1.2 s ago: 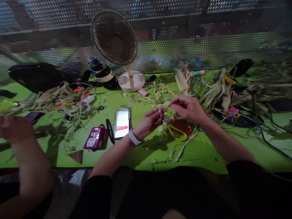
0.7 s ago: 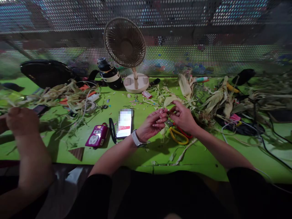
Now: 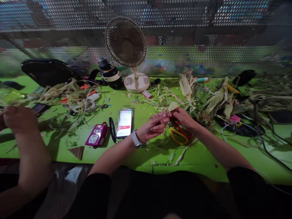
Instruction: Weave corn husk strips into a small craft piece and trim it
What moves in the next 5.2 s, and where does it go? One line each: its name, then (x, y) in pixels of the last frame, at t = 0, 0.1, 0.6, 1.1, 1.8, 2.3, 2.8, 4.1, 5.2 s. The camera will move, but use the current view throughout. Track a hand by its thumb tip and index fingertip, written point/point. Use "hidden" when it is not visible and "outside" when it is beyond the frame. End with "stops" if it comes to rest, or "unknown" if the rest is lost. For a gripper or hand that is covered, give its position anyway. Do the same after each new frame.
woven corn husk craft piece: (172, 109) (171, 108) (166, 112) (167, 116) (175, 121) (164, 117) (164, 115) (164, 111) (168, 113)
left hand: (168, 115)/(167, 116) (168, 113)/(167, 115) (167, 111)/(165, 116) (165, 118)/(167, 121) (170, 123)/(171, 121) (163, 108)/(161, 111) (164, 108)/(162, 110) (163, 108)/(161, 112) (163, 108)/(164, 111)
right hand: (166, 114)/(169, 119) (165, 114)/(168, 118) (169, 118)/(169, 120) (173, 121)/(171, 123) (166, 122)/(168, 123) (166, 115)/(164, 111) (166, 115)/(167, 115) (167, 117)/(167, 119) (174, 103)/(176, 102)

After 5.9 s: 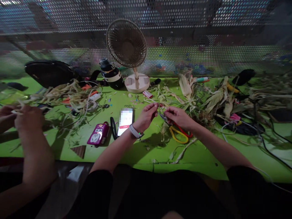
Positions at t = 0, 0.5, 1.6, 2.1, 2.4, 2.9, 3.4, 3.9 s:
woven corn husk craft piece: (162, 111) (162, 110) (164, 115) (163, 113) (163, 112) (165, 120) (168, 124) (167, 124)
left hand: (161, 105)/(160, 107) (160, 105)/(160, 106) (165, 108)/(164, 113) (162, 109)/(162, 111) (161, 110)/(162, 111) (166, 121)/(166, 117) (167, 126)/(166, 126) (166, 127)/(164, 125)
right hand: (163, 114)/(165, 115) (166, 107)/(168, 110) (167, 109)/(170, 114) (162, 117)/(163, 116) (165, 115)/(165, 116) (167, 112)/(168, 112) (169, 117)/(169, 116) (167, 116)/(170, 115)

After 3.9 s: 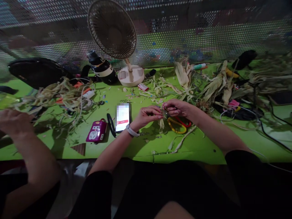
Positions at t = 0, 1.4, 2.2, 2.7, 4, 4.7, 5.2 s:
left hand: (163, 119)/(160, 117) (158, 111)/(158, 111) (160, 116)/(158, 112) (159, 115)/(156, 111) (156, 111)/(157, 108) (158, 108)/(156, 111) (155, 107)/(156, 110)
right hand: (163, 107)/(167, 106) (165, 106)/(166, 107) (166, 116)/(167, 120) (163, 117)/(161, 115) (166, 110)/(167, 111) (170, 109)/(173, 110) (164, 109)/(164, 110)

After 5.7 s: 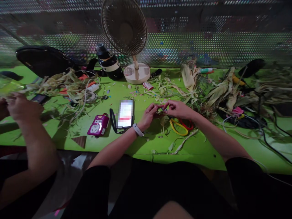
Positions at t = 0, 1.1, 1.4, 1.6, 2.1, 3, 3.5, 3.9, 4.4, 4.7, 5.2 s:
left hand: (160, 106)/(158, 109) (162, 110)/(160, 112) (162, 111)/(161, 115) (164, 112)/(161, 116) (158, 106)/(157, 109) (161, 106)/(157, 113) (167, 117)/(166, 114) (164, 113)/(165, 113) (163, 110)/(162, 110) (163, 114)/(162, 113) (162, 114)/(161, 112)
right hand: (166, 113)/(165, 111) (168, 117)/(169, 117) (165, 119)/(168, 117) (163, 118)/(166, 117) (168, 104)/(170, 106) (163, 110)/(168, 113) (162, 111)/(166, 112) (168, 114)/(161, 110) (165, 112)/(166, 113) (165, 118)/(165, 118) (167, 119)/(162, 116)

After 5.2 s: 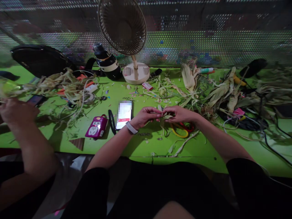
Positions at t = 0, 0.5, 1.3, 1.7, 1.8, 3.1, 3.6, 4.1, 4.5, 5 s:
woven corn husk craft piece: (163, 116) (163, 113) (163, 113) (165, 112) (165, 111) (165, 108) (161, 111) (162, 113) (162, 113) (162, 109)
left hand: (161, 117)/(161, 114) (161, 115)/(161, 111) (159, 113)/(161, 112) (160, 112)/(161, 112) (159, 112)/(161, 112) (156, 105)/(154, 108) (160, 108)/(157, 115) (161, 111)/(157, 117) (160, 110)/(159, 118) (163, 112)/(162, 118)
right hand: (167, 121)/(161, 118) (165, 116)/(163, 116) (163, 114)/(160, 114) (167, 110)/(163, 110) (168, 108)/(164, 108) (173, 105)/(174, 106) (164, 113)/(166, 115) (164, 119)/(167, 121) (162, 120)/(165, 123) (167, 107)/(167, 110)

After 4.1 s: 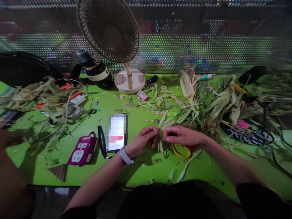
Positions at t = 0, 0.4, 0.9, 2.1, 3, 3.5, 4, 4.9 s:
woven corn husk craft piece: (161, 132) (161, 132) (161, 128) (166, 127) (168, 128) stops
small clump of corn husk scraps: hidden hidden hidden (159, 106) (159, 106) (159, 106) (159, 105) (185, 76)
left hand: (160, 130)/(156, 135) (159, 129)/(158, 135) (163, 131)/(161, 136) (166, 136)/(164, 143) (167, 138)/(164, 144) stops
right hand: (165, 141)/(168, 142) (163, 145)/(165, 146) (167, 127)/(168, 129) (172, 81)/(171, 81) (170, 103)/(172, 103) (168, 92)/(170, 93) (158, 108)/(158, 104) (182, 82)/(179, 78)

